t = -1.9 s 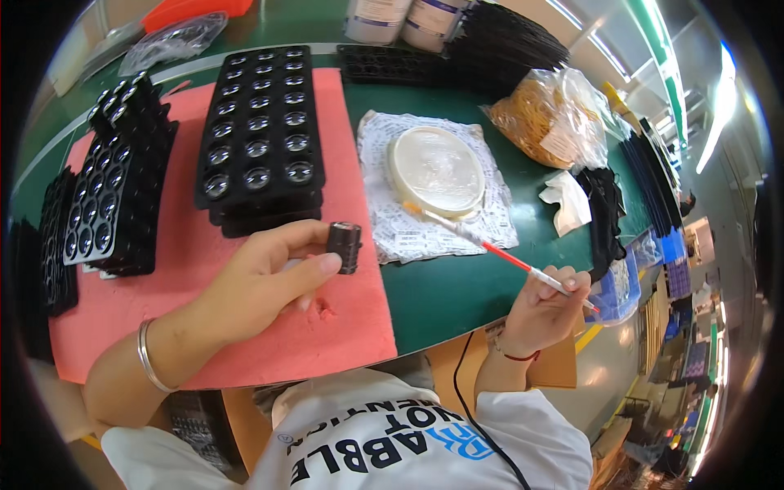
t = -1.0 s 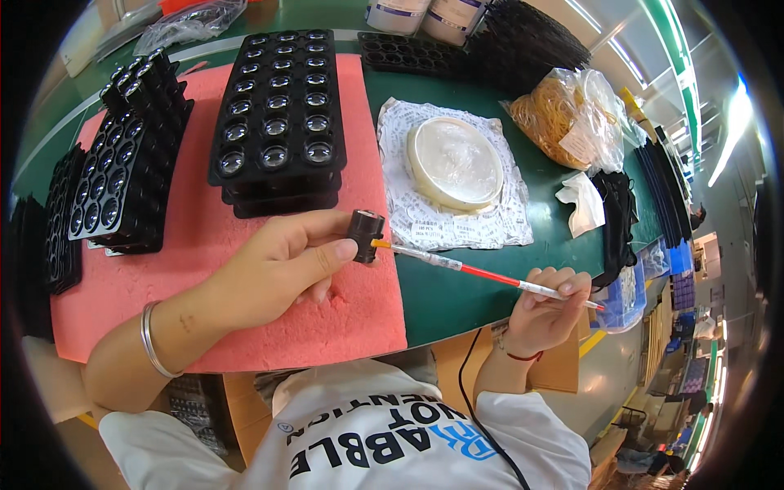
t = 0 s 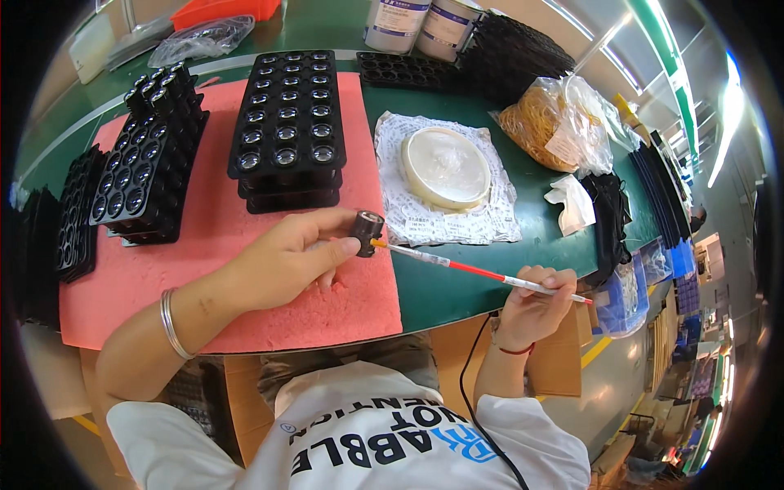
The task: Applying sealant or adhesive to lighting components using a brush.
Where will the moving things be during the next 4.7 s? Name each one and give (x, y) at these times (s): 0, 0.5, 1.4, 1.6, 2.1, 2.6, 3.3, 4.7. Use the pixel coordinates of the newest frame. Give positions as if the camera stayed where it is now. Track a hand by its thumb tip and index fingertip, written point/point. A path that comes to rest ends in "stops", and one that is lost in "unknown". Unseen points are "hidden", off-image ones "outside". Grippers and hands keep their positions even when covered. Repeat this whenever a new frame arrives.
black cylindrical lamp head: (366, 233) (365, 233) (360, 245) (357, 245) (353, 244) (365, 330) (384, 339) (394, 342)
red and silver paintbrush: (478, 271) (486, 263) (526, 192) (507, 192) (497, 192) stops
white tissue: (572, 203) (572, 203) (572, 203) (572, 203) (561, 197) (605, 216) (408, 321) (433, 320)
small white wad: hidden hidden (316, 251) (315, 250) (314, 254) (340, 347) hidden hidden
left hand: (359, 246)/(376, 224) (358, 243)/(374, 226) (358, 273)/(360, 245) (356, 272)/(356, 244) (350, 275)/(351, 246) (366, 358)/(368, 311) (397, 359)/(386, 323) (401, 361)/(392, 333)
right hand: (577, 288)/(548, 286) (579, 285)/(555, 283) (582, 206)/(567, 209) (560, 185)/(533, 209) (567, 205)/(579, 201) (620, 227)/(625, 219) (428, 353)/(433, 336) (440, 348)/(436, 344)

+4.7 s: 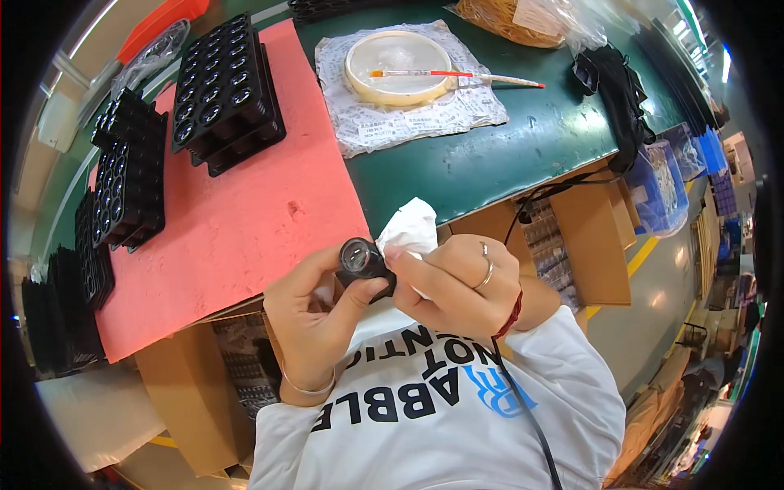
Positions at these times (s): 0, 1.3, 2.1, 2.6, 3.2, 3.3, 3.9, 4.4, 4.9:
black cylindrical lamp head: (364, 263) (340, 263) (332, 252) (322, 277) (321, 270) (321, 268) (327, 263) (333, 265) (338, 261)
white tissue: (409, 229) (401, 283) (378, 241) (419, 237) (380, 265) (379, 265) (389, 227) (394, 225) (396, 216)
left hand: (377, 283)/(360, 253) (357, 285)/(344, 241) (345, 250)/(318, 227) (336, 276)/(312, 243) (339, 296)/(325, 251) (340, 294)/(326, 249) (340, 291)/(328, 245) (346, 298)/(338, 251) (351, 291)/(343, 245)
right hand: (420, 261)/(401, 255) (411, 268)/(393, 264) (385, 250)/(367, 242) (418, 217)/(405, 202) (399, 268)/(367, 270) (397, 268)/(364, 270) (398, 263)/(381, 256) (398, 281)/(381, 265) (404, 271)/(381, 259)

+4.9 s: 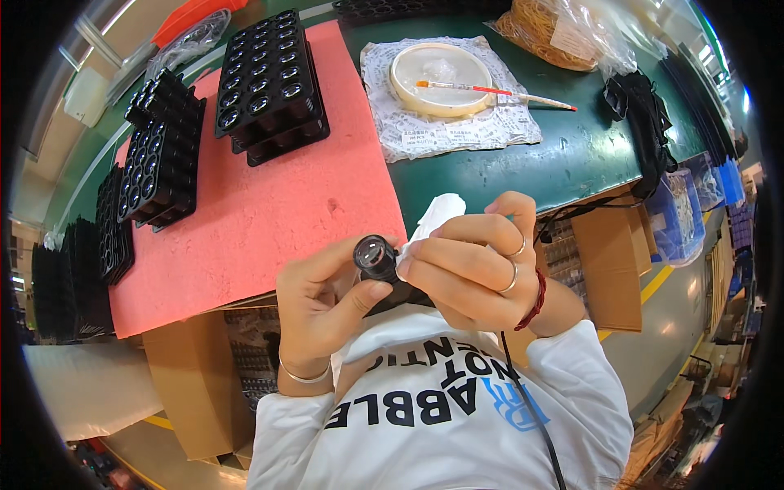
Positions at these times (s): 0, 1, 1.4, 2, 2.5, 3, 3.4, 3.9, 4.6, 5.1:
black cylindrical lamp head: (377, 260) (367, 254) (376, 258) (302, 263) (321, 233) (334, 220) (338, 218) (334, 228) (332, 219) (336, 218)
red and silver paintbrush: (497, 92) (497, 92) (497, 92) (497, 92) (499, 92) (580, 45) (575, 90) (553, 101) (502, 167) (476, 218)
white tissue: (432, 223) (424, 230) (441, 225) (622, 121) (601, 126) stops
small white wad: hidden hidden hidden hidden (285, 257) (292, 254) (269, 242) stops
left hand: (387, 289)/(383, 245) (375, 281)/(373, 233) (388, 290)/(376, 240) (323, 278)/(292, 245) (324, 255)/(311, 225) (338, 249)/(322, 219) (341, 238)/(318, 214) (344, 244)/(316, 219) (340, 243)/(306, 214) (346, 236)/(313, 221)
right hand: (438, 275)/(421, 261) (428, 266)/(417, 256) (456, 244)/(443, 236) (631, 96)/(633, 88) (548, 112)/(547, 96) (585, 84)/(583, 68) (619, 163)/(606, 122) (625, 140)/(601, 129) (620, 183)/(603, 173) (590, 211)/(575, 215)

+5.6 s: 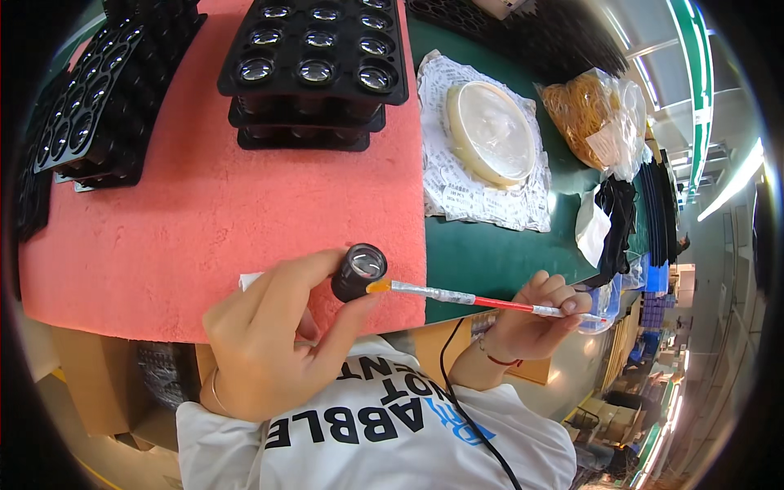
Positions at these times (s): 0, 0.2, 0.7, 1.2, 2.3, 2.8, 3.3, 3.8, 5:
black cylindrical lamp head: (359, 272) (364, 281) (360, 294) hidden hidden hidden (104, 23) outside hidden
red and silver paintbrush: (490, 303) (492, 306) (498, 309) (577, 303) (571, 243) (581, 232) (584, 246) (589, 252) (566, 249)
black perforated plastic tray: (318, 37) (318, 37) (318, 37) (318, 37) (318, 37) (318, 37) (318, 37) (318, 37) outside
left hand: (352, 298)/(334, 260) (351, 311)/(339, 266) (355, 325)/(339, 275) (301, 323)/(255, 255) (65, 286)/(45, 205) unknown
right hand: (583, 318)/(563, 311) (584, 319)/(565, 311) (586, 318)/(567, 312) (574, 319)/(569, 308) (562, 308)/(571, 289) (584, 319)/(581, 290) (581, 311)/(577, 285) (581, 319)/(578, 298) (586, 330)/(581, 318)

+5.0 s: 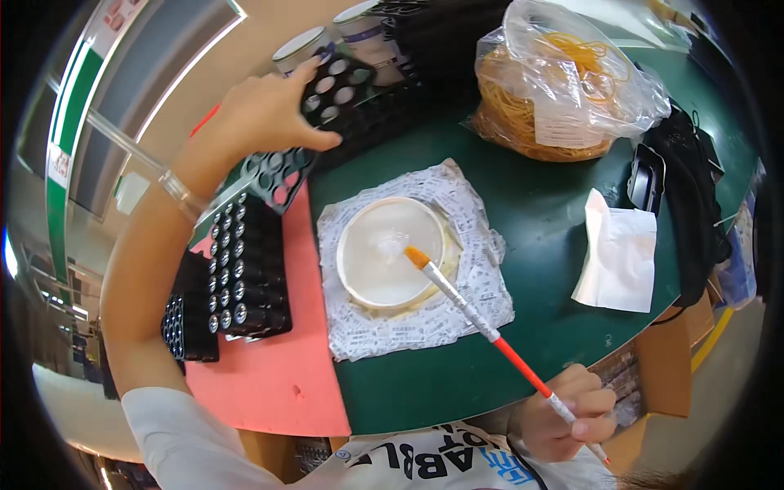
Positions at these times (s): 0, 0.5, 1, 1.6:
red and silver paintbrush: (506, 350) (515, 343) (540, 330) (501, 367)
black perforated plastic tray: (306, 129) (367, 118) (337, 133) (337, 133)
left hand: (327, 140)/(309, 66) (351, 150)/(358, 93) (222, 344)/(190, 319) (225, 331)/(206, 325)
right hand: (575, 446)/(569, 428) (576, 443)/(564, 421) (582, 412)/(581, 383) (528, 396)/(529, 377)

